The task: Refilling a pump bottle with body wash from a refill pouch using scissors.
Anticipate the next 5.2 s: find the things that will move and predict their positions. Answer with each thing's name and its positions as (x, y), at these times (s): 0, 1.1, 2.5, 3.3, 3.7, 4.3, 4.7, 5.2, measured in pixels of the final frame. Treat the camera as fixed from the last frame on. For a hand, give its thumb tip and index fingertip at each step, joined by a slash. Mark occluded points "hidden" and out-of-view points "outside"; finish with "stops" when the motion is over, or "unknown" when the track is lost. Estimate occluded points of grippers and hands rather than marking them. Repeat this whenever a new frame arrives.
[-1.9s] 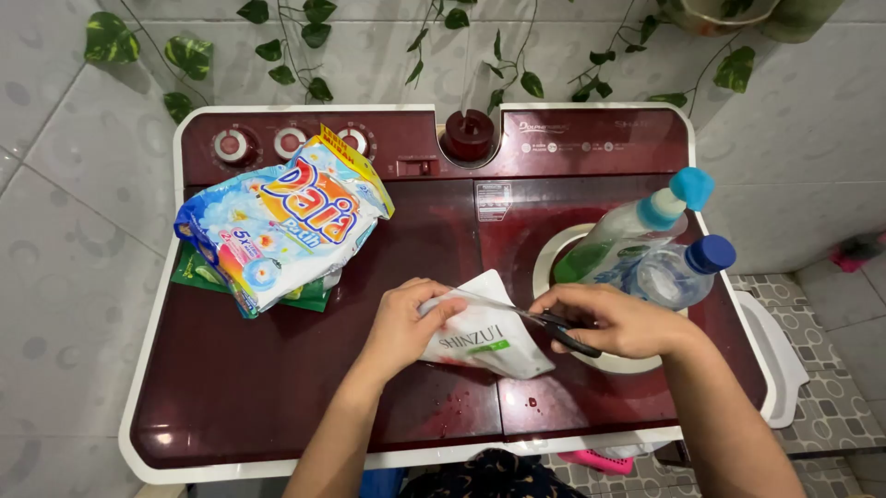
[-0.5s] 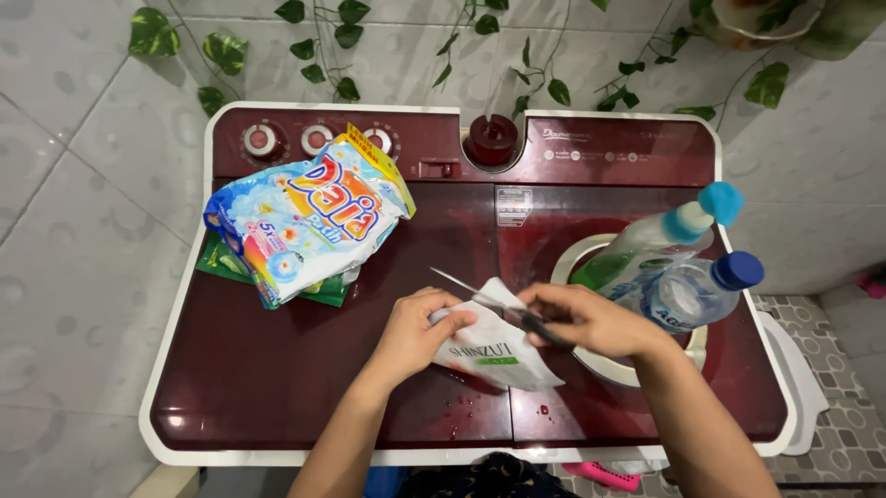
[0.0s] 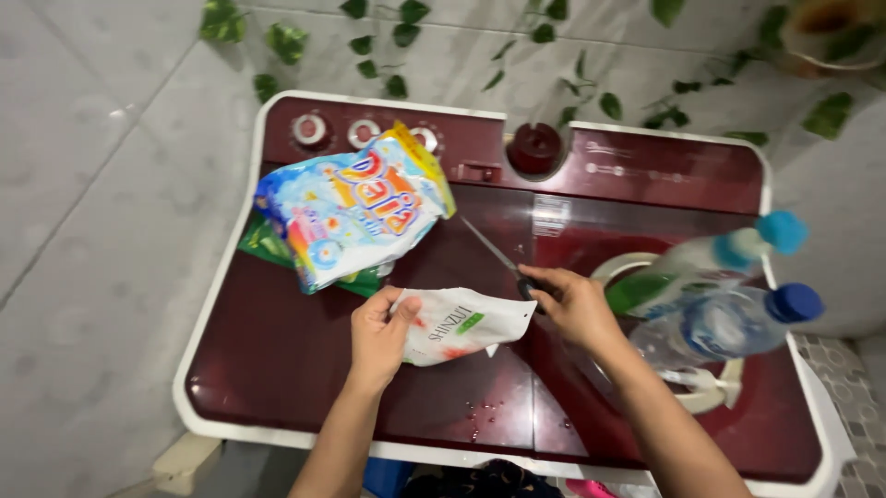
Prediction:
white Shinzui refill pouch: (460, 325) (386, 343) (614, 382) (576, 353) (501, 345) (438, 320) stops
black-handled scissors: (507, 263) (370, 231) (377, 234) stops
small clear square bottle: hidden hidden (742, 351) (750, 420) (605, 404) (522, 327) (519, 315) (523, 320)
left hand: (417, 299)/(421, 302) (340, 317)/(346, 322) (566, 352)/(568, 353) (524, 330)/(525, 329) (444, 329)/(449, 326) (380, 304)/(391, 303) (380, 294)/(391, 292) (385, 299)/(395, 299)
right hand: (531, 295)/(524, 267) (399, 259)/(390, 241) (730, 377)/(768, 309) (763, 461)/(790, 403) (620, 440)/(617, 382) (531, 357)/(525, 301) (509, 348)/(537, 282) (537, 353)/(556, 279)

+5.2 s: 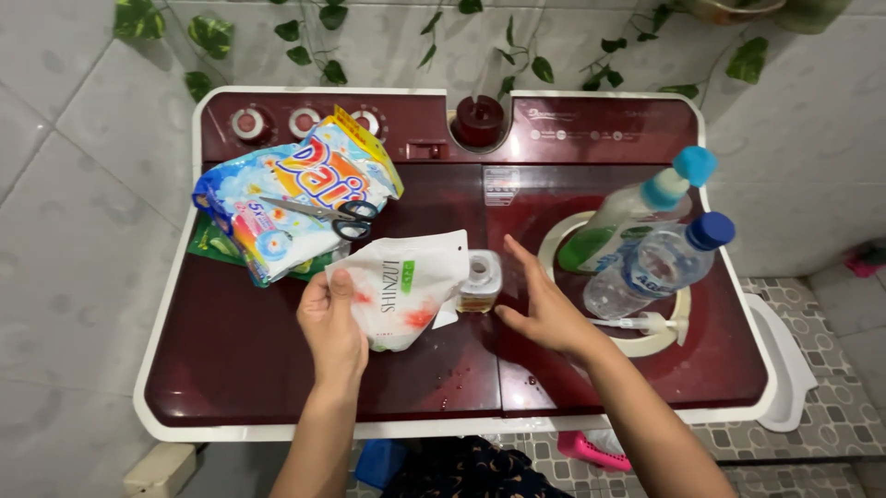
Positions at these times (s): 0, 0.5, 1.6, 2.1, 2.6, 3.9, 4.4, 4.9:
white Shinzui refill pouch: (399, 286) (431, 295) (432, 304) (412, 286) (419, 293) (604, 335) (604, 318) (588, 285)
white pump head with tube: (647, 324) (647, 324) (577, 324) (522, 286) (533, 310) stops
left hand: (339, 275)/(351, 276) (367, 285)/(375, 286) (370, 300)/(379, 300) (351, 277)/(361, 277) (350, 273)/(363, 273) (542, 340)/(556, 331) (544, 329)/(546, 319) (556, 236)/(558, 228)
right hand: (501, 312)/(510, 236) (577, 360)/(565, 326) (587, 342)/(579, 317) (525, 296)/(519, 272) (501, 350)/(500, 329) (632, 396)/(631, 336) (638, 369)/(644, 322) (634, 330)/(650, 310)

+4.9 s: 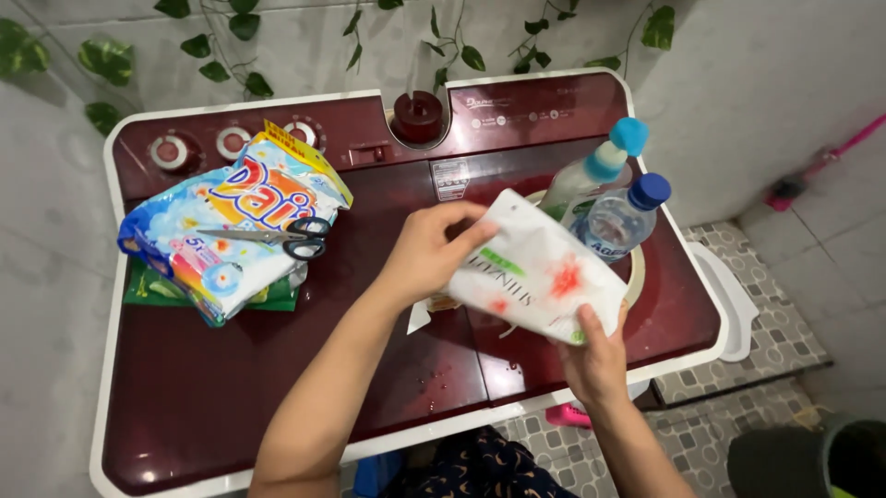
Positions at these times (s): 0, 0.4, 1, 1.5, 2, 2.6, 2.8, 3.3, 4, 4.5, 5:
white Shinzui refill pouch: (534, 273) (529, 256) (501, 232) (466, 224) (446, 218) (440, 225) (439, 226) (442, 218) stops
small clear square bottle: (442, 297) (442, 297) (442, 297) (429, 296) (405, 307) stops
left hand: (493, 231)/(494, 223) (488, 209)/(489, 201) (422, 236)/(438, 199) (425, 318)/(422, 262) (388, 300)/(361, 240) (380, 246)/(377, 244) (379, 249)/(379, 249) (379, 245)/(378, 244) stops
right hand: (585, 309)/(597, 286) (546, 322)/(589, 275) (536, 278)/(515, 249) (520, 245)/(494, 226) (502, 217)/(482, 204) (501, 202)/(490, 191) (506, 198)/(495, 187) (514, 190)/(501, 178) stops

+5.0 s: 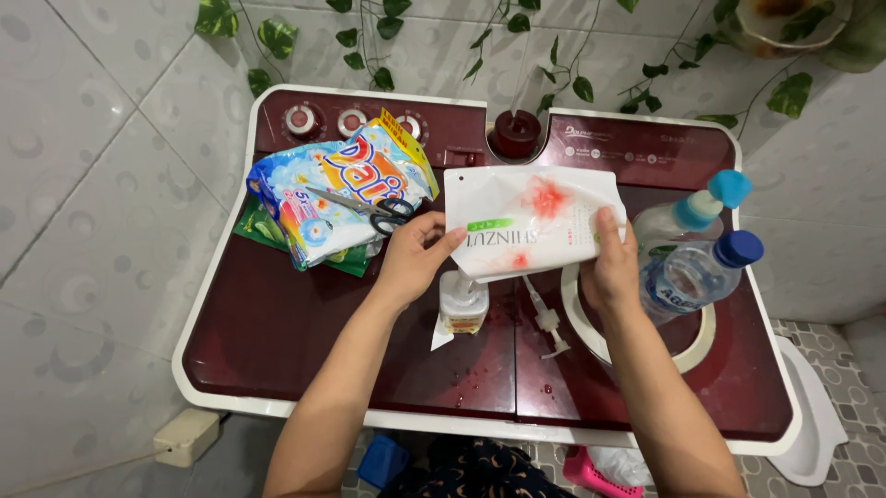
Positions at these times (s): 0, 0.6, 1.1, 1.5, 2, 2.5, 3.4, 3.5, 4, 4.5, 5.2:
left hand: (462, 234)/(464, 231) (459, 225)/(462, 224) stops

